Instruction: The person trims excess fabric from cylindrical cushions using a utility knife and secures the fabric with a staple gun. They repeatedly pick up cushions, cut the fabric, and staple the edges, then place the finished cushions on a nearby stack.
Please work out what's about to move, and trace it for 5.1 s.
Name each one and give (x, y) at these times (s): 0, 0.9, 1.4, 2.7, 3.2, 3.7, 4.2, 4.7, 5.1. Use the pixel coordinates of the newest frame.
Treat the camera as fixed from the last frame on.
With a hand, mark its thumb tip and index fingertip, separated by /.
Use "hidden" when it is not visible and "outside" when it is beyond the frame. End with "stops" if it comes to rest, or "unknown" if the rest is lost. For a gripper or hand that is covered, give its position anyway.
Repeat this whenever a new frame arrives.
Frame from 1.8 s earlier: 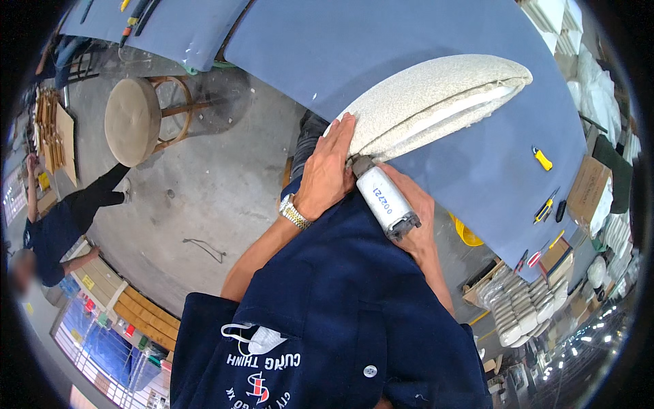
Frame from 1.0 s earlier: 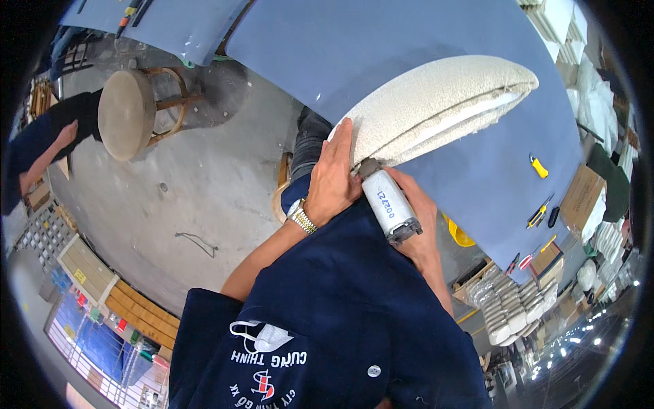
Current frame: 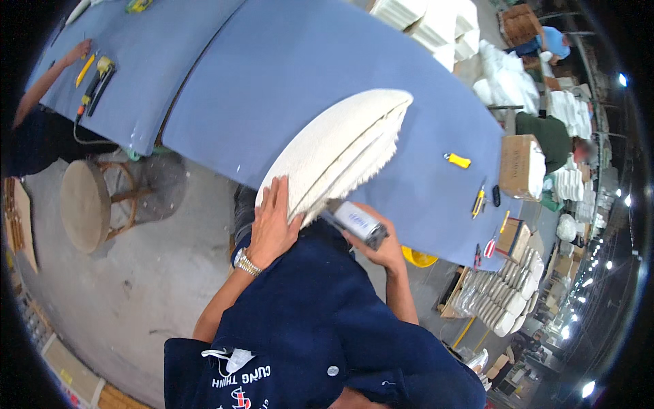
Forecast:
cream fabric-covered cushion: (335, 151) (338, 136) (335, 108) (339, 125) (358, 132) (382, 116) (388, 105) (392, 104) (390, 110)
silver pneumatic staple gun: (355, 222) (425, 177) stops
yellow utility knife: (458, 161) (458, 161) (458, 161) (458, 161) (459, 153) (444, 112) (422, 89) stops
left hand: (298, 218)/(283, 177) (307, 207)/(312, 163) (247, 147)/(246, 98) (330, 176)/(308, 160) (380, 193)/(352, 173) (393, 74)/(377, 56) (394, 72)/(388, 65) (390, 67)/(386, 67) (388, 67)/(382, 68)
right hand: (346, 236)/(351, 206) (345, 117)/(372, 115) (313, 125)/(303, 114) (463, 189)/(464, 185) (452, 156)/(455, 151) (432, 103)/(427, 108) (407, 86)/(410, 94) stops

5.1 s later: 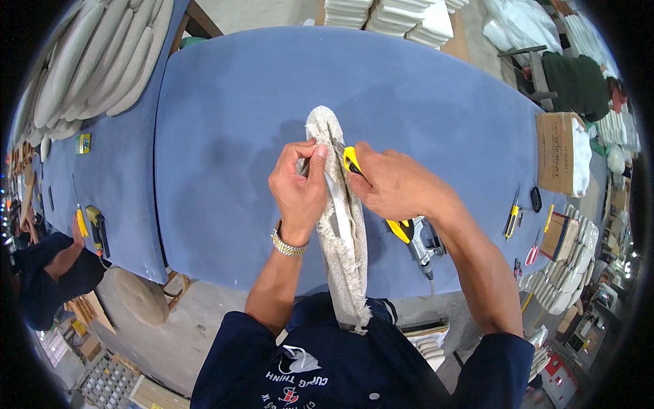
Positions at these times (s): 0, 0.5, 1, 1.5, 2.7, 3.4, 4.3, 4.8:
cream fabric-covered cushion: (340, 217) (339, 221) (338, 222) (346, 241) (345, 237) (339, 255) (328, 254) (334, 248)
yellow utility knife: (370, 187) (377, 220) (376, 283) (374, 278) (376, 323) (369, 320) (353, 334) (357, 338)
left hand: (322, 147)/(315, 151) (315, 146)/(312, 151) (296, 149)/(294, 160) (337, 220)/(319, 207) (339, 207)/(338, 169) (358, 271)/(337, 274) (317, 251)/(323, 257) (331, 251)/(336, 259)
right hand: (355, 178)/(370, 170) (360, 214)/(374, 200) (368, 281)/(379, 269) (366, 276)/(374, 259) (369, 323)/(378, 311) (362, 314)/(368, 301) (345, 329)/(357, 318) (350, 331)/(361, 323)

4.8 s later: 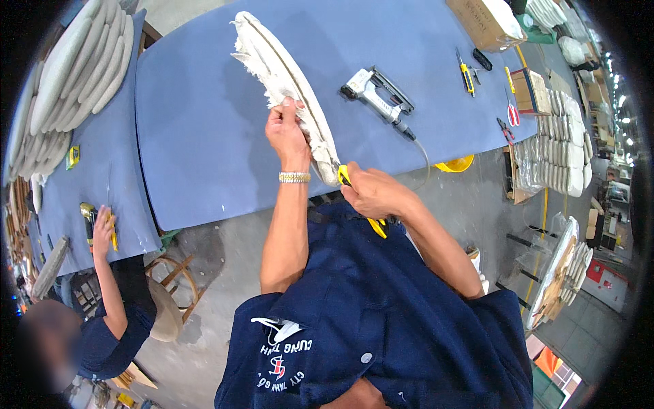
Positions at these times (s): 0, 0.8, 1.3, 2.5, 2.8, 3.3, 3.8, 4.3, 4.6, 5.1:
cream fabric-covered cushion: (288, 92) (289, 91) (289, 89) (328, 88) (328, 88) (328, 88) (328, 88) (328, 88) (328, 88) (347, 88)
yellow utility knife: (357, 196) (352, 151) (355, 157) (360, 191) (407, 142) (432, 98) stops
strip of cream fabric: hidden hidden hidden (317, 13) outside (420, 61) (517, 53) (577, 61) (599, 68) (446, 220)
left hand: (288, 98)/(297, 108) (294, 101)/(297, 115) (297, 101)/(302, 116) (332, 35)/(323, 54) outside outside unknown
right hand: (345, 191)/(355, 181) (341, 147)/(348, 141) (344, 153)/(352, 146) (345, 183)/(353, 175) (396, 132)/(397, 132) outside (313, 99)/(309, 82) (554, 242)/(544, 211) (586, 90)/(572, 79) (461, 214)/(457, 215)

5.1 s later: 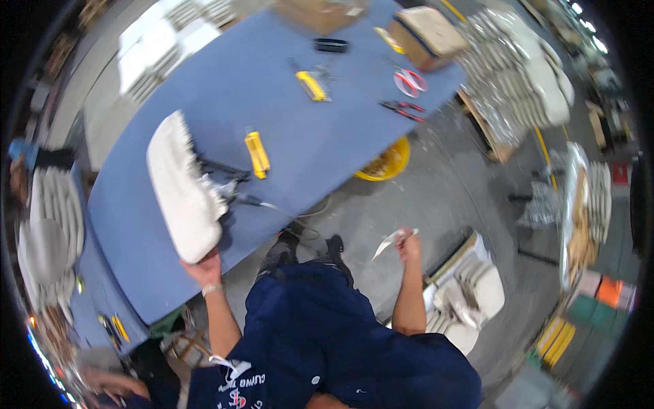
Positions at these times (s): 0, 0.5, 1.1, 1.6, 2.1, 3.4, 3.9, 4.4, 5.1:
cream fabric-covered cushion: (184, 189) (113, 206) (157, 217) (179, 195) (179, 192) (157, 208) (154, 199) (167, 195) (140, 164)
silver pneumatic staple gun: (222, 182) (222, 182) (239, 142) (246, 144) stops
left hand: (178, 255)/(193, 239) (150, 250)/(139, 239) (226, 242)/(189, 239) (156, 170)/(156, 162) (156, 173)/(156, 165) (198, 245)/(177, 247) (159, 162)/(151, 161) (144, 151)/(152, 143) (148, 194)/(153, 172)
right hand: (407, 228)/(402, 230) (325, 153)/(326, 143) (246, 156)/(235, 141) (170, 182)/(171, 156) (156, 174)/(156, 150) (141, 171)/(152, 171) (147, 137)/(153, 154) (164, 116)/(160, 126) (146, 152)/(144, 145)

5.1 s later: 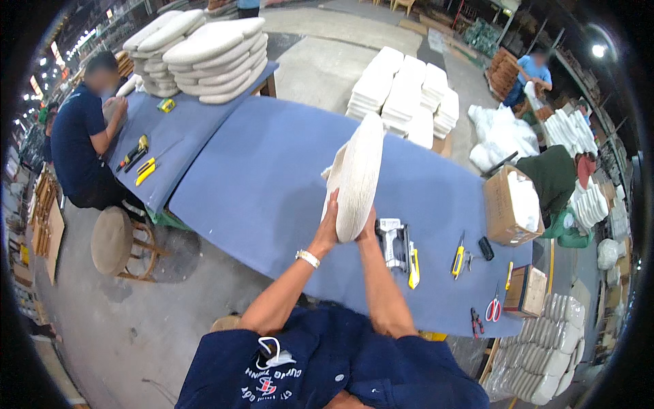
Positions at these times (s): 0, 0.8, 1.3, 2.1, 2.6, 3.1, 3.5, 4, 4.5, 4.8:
cream fabric-covered cushion: (357, 176) (340, 241) (341, 228) (343, 230) (304, 228) (308, 233) (308, 233) (306, 232) (303, 240) (300, 240)
left hand: (341, 198)/(347, 186) (346, 201)/(340, 191) (340, 170)/(339, 164) (332, 226)/(334, 221) (314, 250)/(310, 230) (277, 256)/(293, 236) (268, 233)/(283, 219) (282, 231)/(291, 223) (253, 193)/(256, 202) (255, 197)/(255, 208)
right hand: (375, 182)/(367, 168) (354, 203)/(357, 192) (347, 160)/(349, 156) (371, 231)/(356, 220) (346, 228)/(353, 221) (338, 255)/(359, 256) (335, 262)/(352, 273) (313, 259)/(305, 262) (347, 296)/(346, 293) (355, 267)/(359, 271)

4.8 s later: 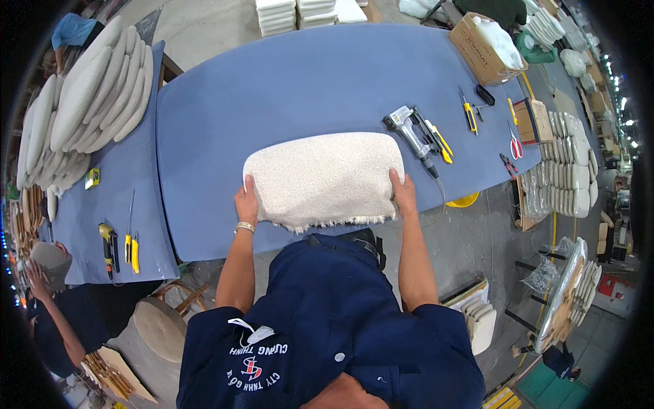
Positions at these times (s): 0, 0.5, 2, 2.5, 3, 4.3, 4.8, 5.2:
cream fabric-covered cushion: (323, 180) (324, 199) (283, 187) (283, 187) (272, 180) (272, 197) (264, 183) (268, 199)
yellow and blue screwdriver: (468, 113) (468, 113) hidden (462, 169) (376, 216) (389, 191) (394, 169) (398, 150)
left hand: (249, 175)/(255, 183) (245, 170)/(253, 174) (309, 200)/(311, 175) (297, 190)/(299, 169) (324, 175)/(333, 163) (337, 168)/(350, 165) (346, 161)/(351, 155) (308, 218)/(306, 200)
right hand: (392, 171)/(393, 171) (376, 213)/(379, 205) unknown

